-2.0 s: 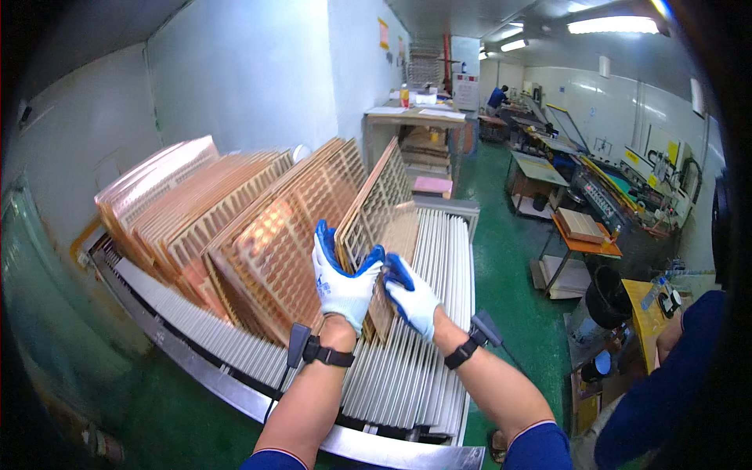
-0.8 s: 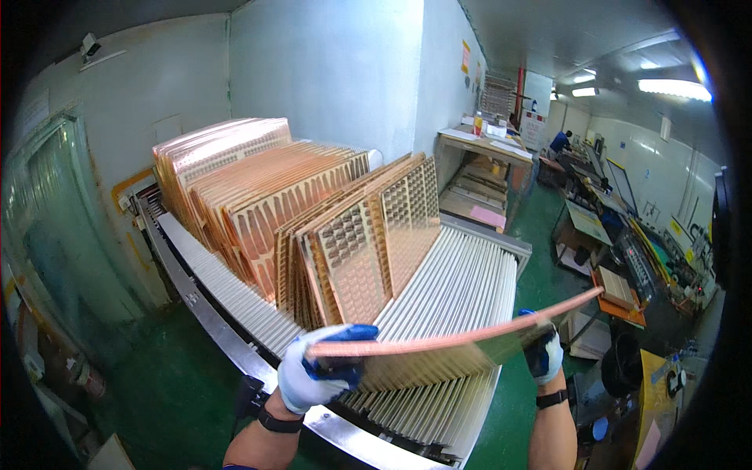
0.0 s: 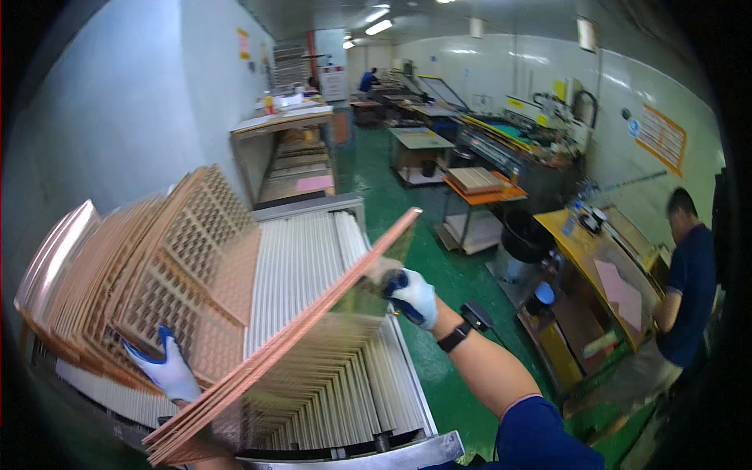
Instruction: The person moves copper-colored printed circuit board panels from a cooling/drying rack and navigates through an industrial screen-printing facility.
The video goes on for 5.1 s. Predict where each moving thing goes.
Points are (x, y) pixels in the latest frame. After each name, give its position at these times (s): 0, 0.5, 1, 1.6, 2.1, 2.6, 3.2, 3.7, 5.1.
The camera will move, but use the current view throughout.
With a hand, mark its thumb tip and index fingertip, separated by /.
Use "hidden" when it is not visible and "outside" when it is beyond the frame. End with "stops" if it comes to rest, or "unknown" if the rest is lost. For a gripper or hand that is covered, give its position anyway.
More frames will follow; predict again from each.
stack of copper circuit board panels: (311, 370) (317, 374) (308, 372) (314, 369) (304, 367) (284, 352) (319, 338) (319, 342) (275, 351)
small batch of copper circuit board panels: (194, 276) (206, 254) (205, 248) (208, 249) (214, 239) (202, 268) hidden hidden hidden
left hand: (163, 330)/(128, 332) (187, 268)/(157, 268) (191, 266)/(155, 268) (194, 254)/(157, 250) (192, 243)/(187, 249) (122, 360)/(126, 349) (121, 381)/(127, 349) (133, 318)/(90, 318) (172, 426)/(179, 404)
right hand: (385, 291)/(373, 277) (400, 286)/(384, 274) (385, 282)/(375, 275) (392, 280)/(379, 274) (383, 284)/(377, 276) (376, 273)/(371, 266) (393, 270)/(379, 268) (388, 274)/(376, 278) (385, 277)/(382, 274)

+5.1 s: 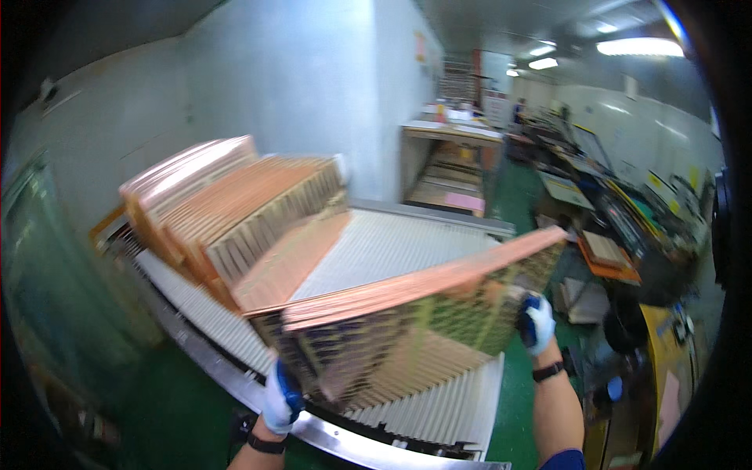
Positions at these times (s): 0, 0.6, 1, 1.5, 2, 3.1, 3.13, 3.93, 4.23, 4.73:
stack of copper circuit board panels: (417, 329) (409, 331) (397, 317) (482, 337) (577, 329) (596, 266) (596, 264) (600, 266) stops
left hand: (279, 357)/(295, 340) (311, 383)/(310, 374) (309, 391)/(291, 372) (357, 454)/(341, 433) (559, 355)/(557, 333) (587, 247)/(584, 255) (587, 247)/(584, 255) (595, 254)/(589, 261) stops
right hand: (526, 303)/(523, 300) (526, 306)/(513, 293) (508, 315)/(499, 325) (536, 363)/(524, 362) (602, 360)/(586, 370) (627, 266)/(622, 277) (627, 264)/(624, 275) (625, 263)/(625, 271) (625, 260)/(623, 269) (625, 261)/(630, 269)

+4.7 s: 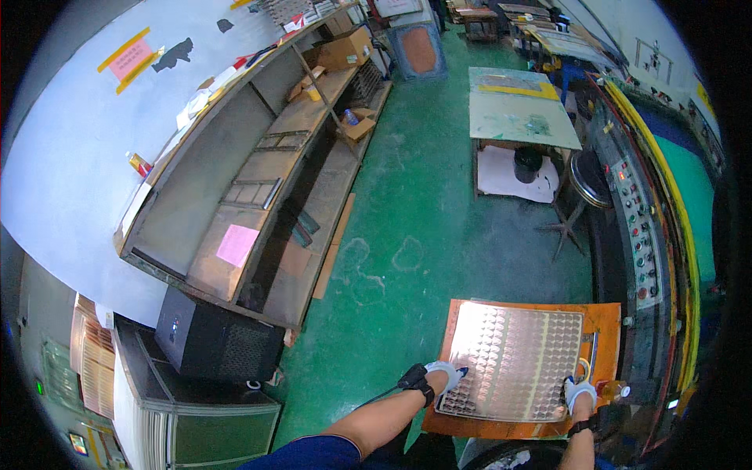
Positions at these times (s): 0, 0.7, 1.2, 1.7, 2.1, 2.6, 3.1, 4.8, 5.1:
stack of copper circuit board panels: (512, 362) (513, 352) (543, 368) (543, 368) (543, 368) (543, 368) hidden hidden hidden
left hand: (468, 368)/(447, 376) (454, 381)/(440, 374) (486, 436)/(503, 428) outside unknown
right hand: (573, 375)/(579, 391) outside outside outside outside unknown

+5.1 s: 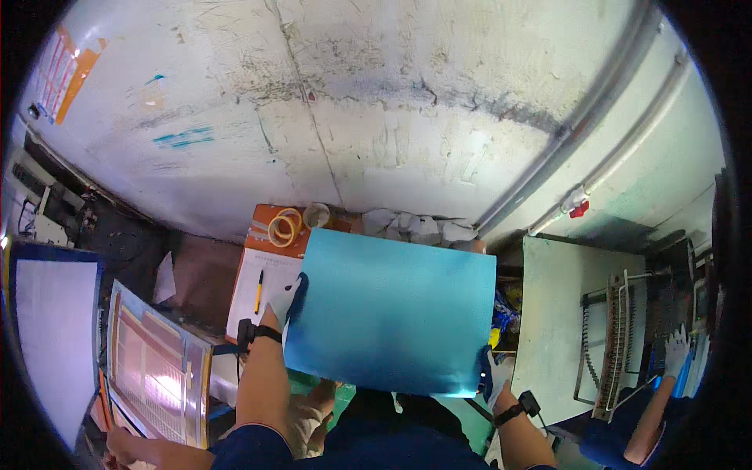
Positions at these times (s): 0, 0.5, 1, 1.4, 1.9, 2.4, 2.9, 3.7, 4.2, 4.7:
stack of shiny blue sheets: (391, 311) (405, 315) (393, 311) (394, 310) (395, 315) (397, 319) (395, 322) (396, 320) (393, 324) (396, 329)
left hand: (300, 279)/(302, 283) (328, 282)/(317, 292) (319, 271)/(316, 292) (316, 258)/(327, 277) (316, 271)/(322, 291) (315, 282)/(321, 296) (314, 289)/(315, 305) (325, 243)/(317, 251) (317, 258)/(320, 252) (308, 240)/(316, 246)
right hand: (489, 350)/(483, 355) (492, 358)/(475, 359) (492, 351)/(474, 353) (492, 356)/(475, 356) (489, 355)/(469, 359) (490, 356)/(470, 358) (484, 363)/(471, 364) (493, 358)/(473, 359) (487, 365)/(477, 364) (490, 379)/(484, 376)

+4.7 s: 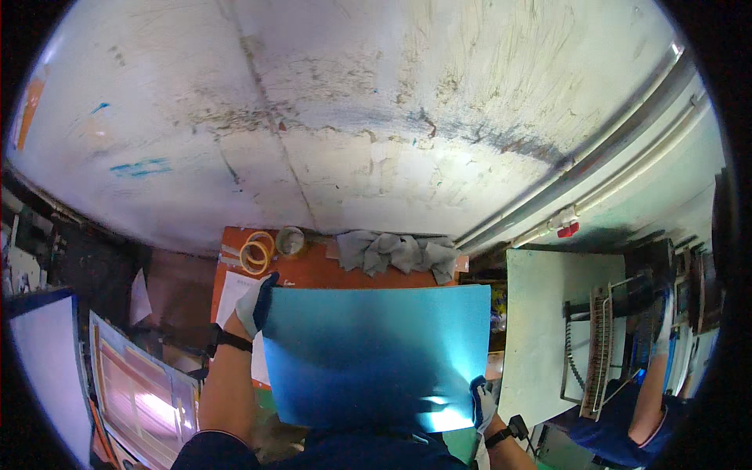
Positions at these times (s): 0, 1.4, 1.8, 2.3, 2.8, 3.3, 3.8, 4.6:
stack of shiny blue sheets: (376, 356) outside outside outside outside outside hidden hidden
left hand: (273, 276)/(282, 282) (303, 456)/(312, 451) outside outside unknown
right hand: (474, 387)/(468, 384) (484, 468)/(482, 458) outside/(462, 464) outside outside outside outside outside

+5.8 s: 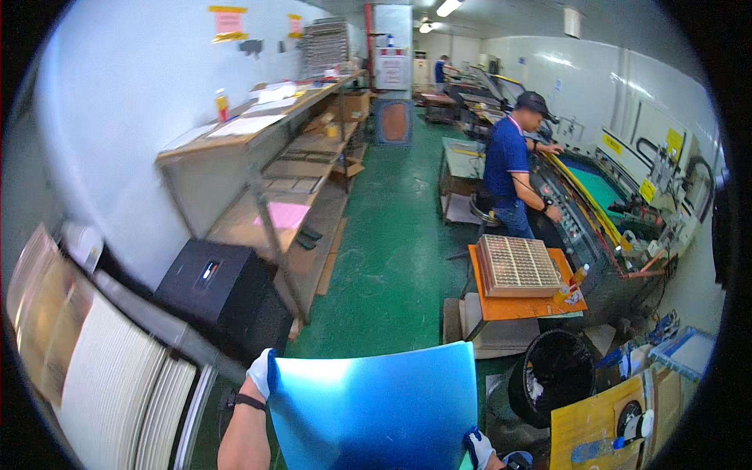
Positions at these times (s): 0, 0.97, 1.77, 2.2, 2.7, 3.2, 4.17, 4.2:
stack of shiny blue sheets: (374, 411) (357, 217) (352, 167) (329, 157) (318, 165) (319, 169) (297, 182) (304, 181)
left hand: (267, 350)/(271, 363) (291, 198)/(290, 199) (305, 154)/(310, 158) (277, 145)/(281, 150) (260, 150)/(262, 154) (299, 184)/(299, 190) (295, 193)/(298, 195) (295, 190)/(298, 193)
right hand: (468, 433)/(462, 435) (415, 233)/(417, 241) (396, 177)/(396, 181) (342, 148)/(346, 158) (328, 151)/(329, 159) (329, 153)/(333, 160) (326, 126)/(326, 130) (332, 128)/(332, 132)

